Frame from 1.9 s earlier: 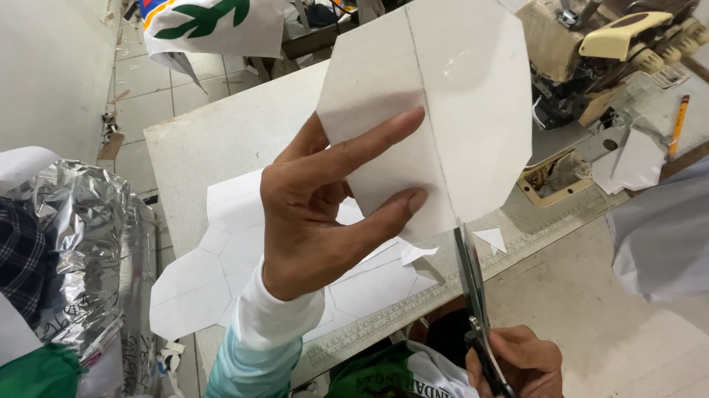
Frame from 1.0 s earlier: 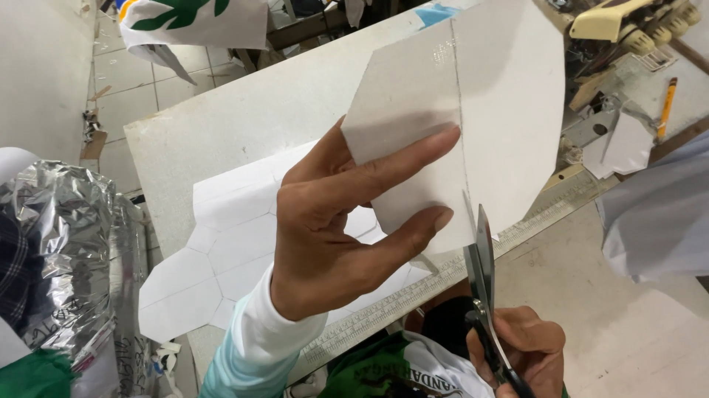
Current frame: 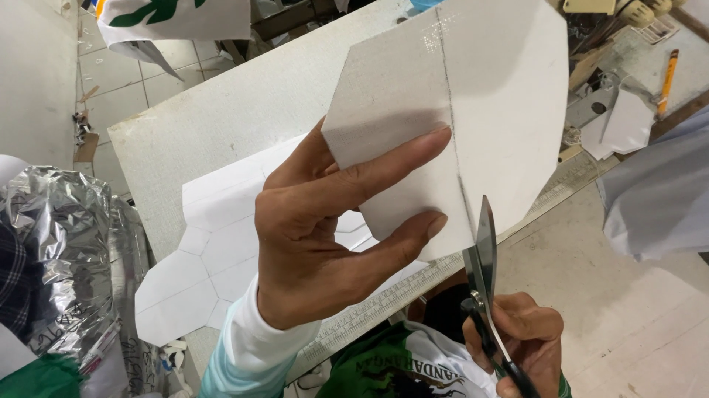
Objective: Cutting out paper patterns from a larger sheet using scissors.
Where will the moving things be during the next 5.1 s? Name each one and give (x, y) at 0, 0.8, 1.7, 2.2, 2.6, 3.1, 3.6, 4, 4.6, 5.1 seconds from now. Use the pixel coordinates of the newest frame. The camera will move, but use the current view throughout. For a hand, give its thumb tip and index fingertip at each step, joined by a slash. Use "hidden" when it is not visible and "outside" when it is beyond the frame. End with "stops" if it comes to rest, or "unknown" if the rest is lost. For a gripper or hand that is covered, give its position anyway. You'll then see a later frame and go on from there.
white paper pattern piece: (395, 138) (399, 137) (403, 137) (401, 137) (402, 136) (402, 135) (413, 149) (423, 155) (425, 155) (419, 170)
left hand: (442, 214)/(425, 143) (447, 216)/(429, 148) (449, 215)/(432, 149) (449, 215)/(430, 148) (449, 216)/(431, 149) (450, 217)/(429, 148) (461, 221)/(440, 143) (469, 222)/(449, 143) (473, 228)/(451, 148) (438, 204)/(417, 134)

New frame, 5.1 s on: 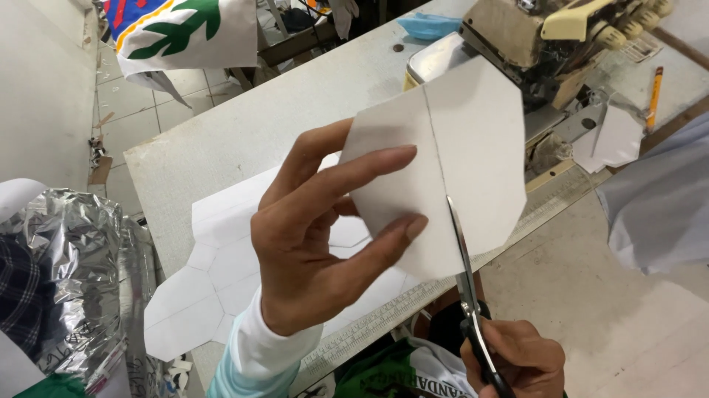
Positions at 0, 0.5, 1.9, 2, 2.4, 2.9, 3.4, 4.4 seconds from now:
black-handled scissors: (471, 310) (474, 306) (478, 300) (477, 300) (477, 302) (481, 297) (483, 298) (487, 300)
white paper pattern piece: (401, 186) (411, 195) (423, 209) (422, 210) (421, 209) (428, 213) (433, 219) (441, 234)
left hand: (420, 216)/(397, 156) (430, 219)/(407, 161) (441, 234)/(419, 172) (441, 233)/(419, 173) (439, 232)/(417, 172) (445, 237)/(426, 177) (448, 242)/(432, 178) (454, 257)/(439, 189)
right hand: (482, 388)/(487, 320) (481, 380)/(487, 316) (484, 383)/(490, 312) (482, 383)/(491, 314) (478, 373)/(483, 307) (481, 379)/(487, 307) stops

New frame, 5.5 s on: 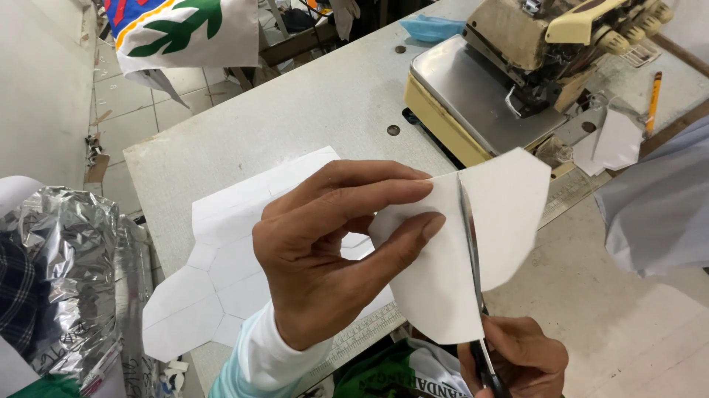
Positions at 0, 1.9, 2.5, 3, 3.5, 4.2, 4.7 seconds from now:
black-handled scissors: (480, 304) (396, 215) (405, 172) (389, 184) (382, 185) stops
white paper pattern piece: (432, 260) (249, 200) hidden hidden (275, 135) (359, 178) (397, 175)
white paper pattern half: hidden (412, 278) (412, 278) (412, 278) (414, 278) (490, 271) (448, 194)
white paper pattern piece: hidden (335, 241) (335, 241) (322, 242) (140, 248) (219, 328) hidden
left hand: (437, 215)/(417, 184) (224, 181)/(220, 189) (334, 222)/(357, 204) (337, 237)/(346, 201) (275, 120)/(276, 108) (370, 144)/(365, 131) (421, 193)/(412, 136)
right hand: (474, 381)/(487, 323) (403, 238)/(416, 202) (416, 195)/(415, 166) (423, 202)/(417, 175) (404, 284)/(433, 236) (493, 215)/(499, 206) (450, 183)/(474, 151)

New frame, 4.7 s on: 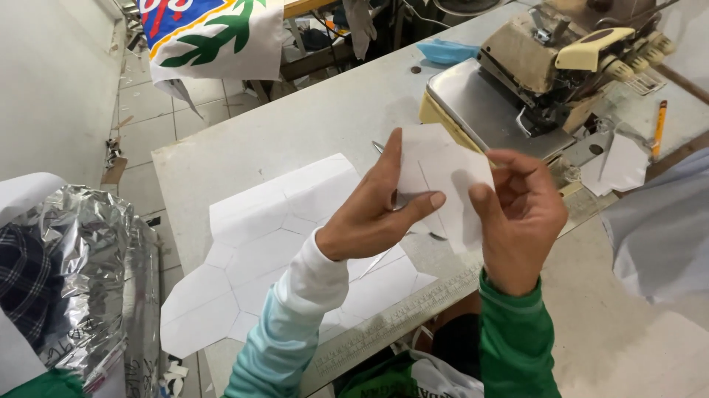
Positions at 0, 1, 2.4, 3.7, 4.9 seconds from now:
white paper pattern piece: (421, 177) (437, 214) (511, 232) (522, 232) (465, 241)
white paper pattern half: (465, 199) (467, 255) hidden hidden hidden
left hand: (444, 193)/(436, 143) (441, 256)/(437, 222) (486, 226)/(505, 187) (508, 282)/(501, 174) (519, 239)/(523, 242)
right hand: (470, 187)/(491, 160) (471, 252)/(484, 241) (528, 217)/(546, 205) (539, 246)/(546, 219) (483, 269)/(478, 225)

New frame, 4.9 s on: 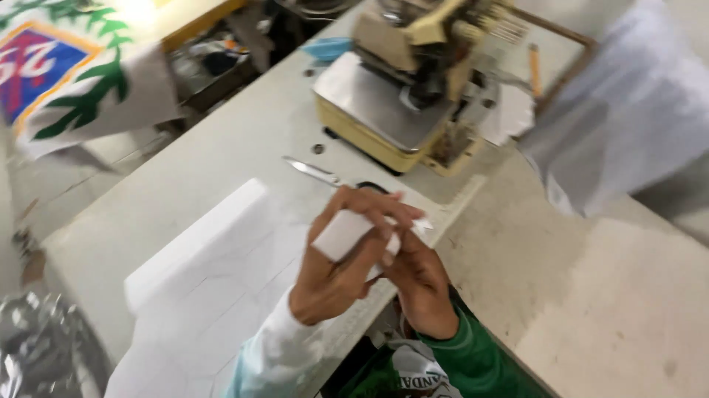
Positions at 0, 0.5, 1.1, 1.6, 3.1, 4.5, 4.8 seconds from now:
black-handled scissors: (336, 180) (336, 180) (336, 180) (336, 180) (336, 180) (410, 226) (408, 289)
white paper pattern piece: (352, 238) (552, 180) hidden hidden hidden hidden hidden
large white sheet with drawn patterns: (222, 304) (222, 304) (222, 304) (222, 304) (194, 276) (198, 273) (194, 280)
thin paper strip: hidden hidden (314, 257) (314, 257) (346, 257) (341, 240) (336, 241)
notched triangular paper scrap: hidden (421, 213) (421, 213) (395, 226) hidden hidden hidden
left hand: (385, 225)/(385, 227) (398, 221)/(400, 211) (298, 274)/(298, 258) (289, 326)/(262, 296) (261, 305)/(231, 259) (264, 248)/(230, 233) (262, 248)/(242, 217)
right hand: (386, 254)/(373, 212) (555, 194)/(561, 191) (555, 125)/(571, 129) (399, 218)/(397, 212) (350, 239)/(340, 220) (432, 261)/(400, 213) (431, 327)/(402, 275)

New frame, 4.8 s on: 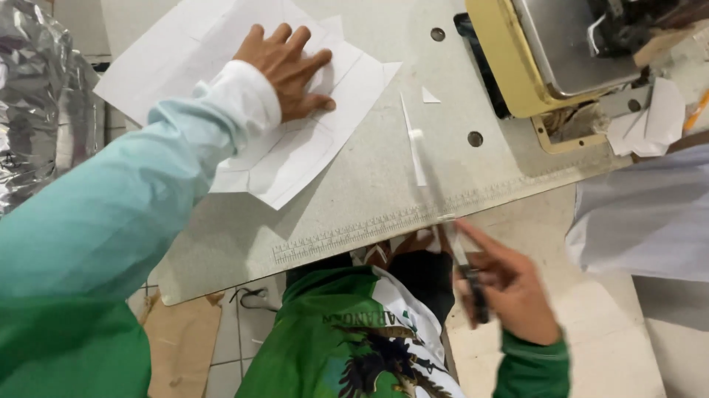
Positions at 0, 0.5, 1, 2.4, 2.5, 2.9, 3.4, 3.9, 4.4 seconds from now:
black-handled scissors: (454, 238) (463, 238) (464, 279) (422, 255) (426, 243) (420, 230) (416, 222) (416, 216) (415, 214)
large white sheet with drawn patterns: (244, 94) (248, 127) (268, 182) (263, 162) stops
thin paper strip: (415, 149) (486, 160) stops
left hand: (338, 106)/(334, 61) (298, 172)/(327, 93) (346, 221)/(373, 135) (371, 211)/(370, 144) (368, 223)/(371, 144) (370, 217)/(377, 140) stops
right hand: (460, 282)/(463, 221) (461, 301)/(477, 236) (489, 339)/(471, 291) (476, 297)/(443, 272) (467, 292)/(442, 262) (424, 294)/(431, 248) (426, 284)/(431, 245) (429, 278)/(433, 240) (428, 280)/(433, 240)

